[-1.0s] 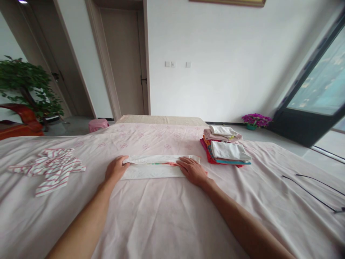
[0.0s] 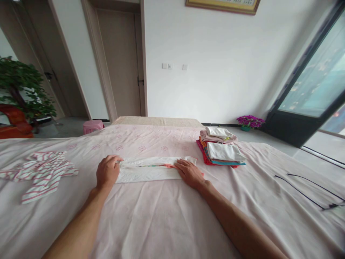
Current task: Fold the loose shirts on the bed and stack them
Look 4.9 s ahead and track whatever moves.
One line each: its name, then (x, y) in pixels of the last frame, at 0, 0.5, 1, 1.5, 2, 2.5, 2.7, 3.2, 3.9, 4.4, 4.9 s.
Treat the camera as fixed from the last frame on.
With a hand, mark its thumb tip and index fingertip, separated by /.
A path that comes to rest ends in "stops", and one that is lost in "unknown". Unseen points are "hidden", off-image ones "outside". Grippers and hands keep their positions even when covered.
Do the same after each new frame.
white shirt with orange trim: (153, 170) (156, 169) (156, 169) (156, 169) (157, 169) (156, 169) (156, 170) (156, 169) (169, 170) (182, 169) (182, 168)
left hand: (116, 163)/(123, 161) (139, 172)/(140, 163) (139, 171)/(143, 164) (143, 172)/(152, 167) (148, 170)/(152, 163) (144, 168)/(148, 166) (129, 163)/(130, 161) (125, 166)/(118, 167) (167, 156)/(166, 156) (178, 155)/(180, 157) (177, 173)/(178, 166)
right hand: (179, 169)/(174, 164) (182, 168)/(178, 164) (177, 175)/(171, 165) (180, 172)/(172, 165) (181, 173)/(171, 167) (176, 173)/(171, 168) (176, 173)/(171, 168) (177, 172)/(171, 169) (180, 158)/(176, 157) (184, 163)/(179, 159) (194, 161)/(192, 154)

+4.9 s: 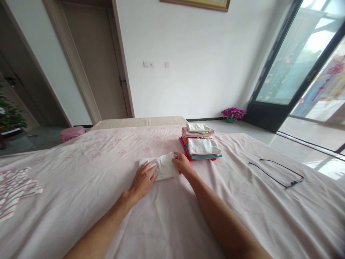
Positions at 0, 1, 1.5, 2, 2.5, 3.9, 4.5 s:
white shirt with orange trim: (162, 168) (158, 168) (153, 170) (148, 169) (131, 169) stops
left hand: (156, 174)/(158, 166) (156, 168)/(153, 160) (142, 164)/(137, 164) (130, 161)/(129, 162) (145, 175)/(143, 171) (142, 178)/(145, 178) (142, 173)/(146, 173)
right hand: (174, 159)/(172, 152) (161, 167)/(162, 158) (163, 165)/(166, 156) (174, 158)/(170, 155) (168, 164)/(162, 162) (156, 161)/(151, 158) (158, 159)/(153, 154)

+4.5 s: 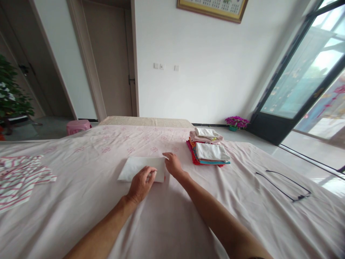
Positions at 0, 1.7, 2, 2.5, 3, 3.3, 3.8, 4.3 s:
white shirt with orange trim: (141, 168) (138, 168) (141, 166) (156, 169) (157, 169) (158, 164) (156, 171) (156, 166)
left hand: (154, 172)/(157, 172) (133, 162)/(132, 166) (143, 160)/(142, 159) (158, 166)/(155, 159) (153, 167)/(154, 159) (161, 176)/(160, 164) (154, 167)/(147, 158) (152, 163)/(145, 151)
right hand: (167, 160)/(162, 154) (140, 178)/(143, 164) (144, 170)/(143, 165) (154, 159)/(153, 157) (161, 161)/(162, 152) (163, 162)/(165, 153) (164, 162)/(164, 155) unknown

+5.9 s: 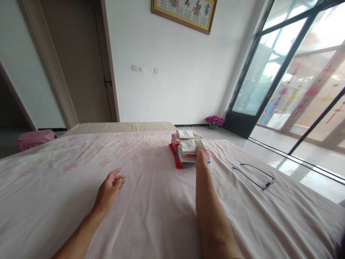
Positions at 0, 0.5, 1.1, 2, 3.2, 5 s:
red and white striped shirt: outside outside outside outside hidden (130, 182)
left hand: (123, 177)/(121, 170) (124, 179)/(123, 172) (124, 179)/(126, 173) (22, 190)/(22, 182) unknown
right hand: (197, 147)/(199, 144) (193, 145)/(196, 137) (164, 151)/(162, 147) (153, 166)/(151, 161) (153, 167)/(150, 162) (154, 149)/(155, 152)

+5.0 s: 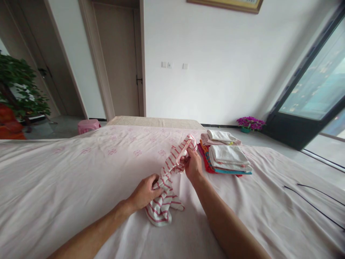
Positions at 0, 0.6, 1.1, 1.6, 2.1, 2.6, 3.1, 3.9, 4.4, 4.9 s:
red and white striped shirt: (169, 180) (161, 167) (157, 161) (146, 152) (147, 175) (149, 175) (150, 172) (146, 174) (146, 173) (149, 172)
left hand: (163, 188)/(162, 184) (144, 169)/(142, 165) (121, 156)/(124, 155) (77, 124)/(77, 114) (121, 143)/(118, 137) (134, 169)/(136, 163) (134, 169)/(136, 163) (128, 146)/(124, 147) (139, 152)/(139, 147) (137, 162)/(137, 158)
right hand: (187, 149)/(188, 151) (184, 150)/(186, 152) (193, 146)/(194, 152) (205, 137)/(204, 144) (184, 148)/(186, 149) (176, 151)/(174, 145) unknown

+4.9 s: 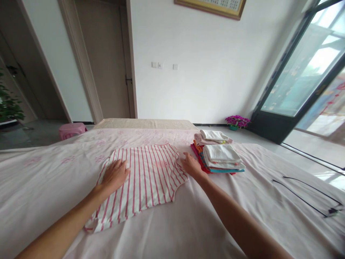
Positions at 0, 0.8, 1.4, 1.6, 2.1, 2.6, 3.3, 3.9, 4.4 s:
red and white striped shirt: (142, 178) (143, 177) (141, 178) (142, 179) (141, 180) (140, 182) (146, 168) stops
left hand: (128, 168)/(128, 163) (132, 183)/(132, 172) (132, 183)/(132, 172) (131, 185)/(132, 173) (142, 221)/(149, 196) (96, 232)/(111, 223) (108, 174)/(109, 172) (99, 179)/(99, 171) (97, 191)/(107, 188)

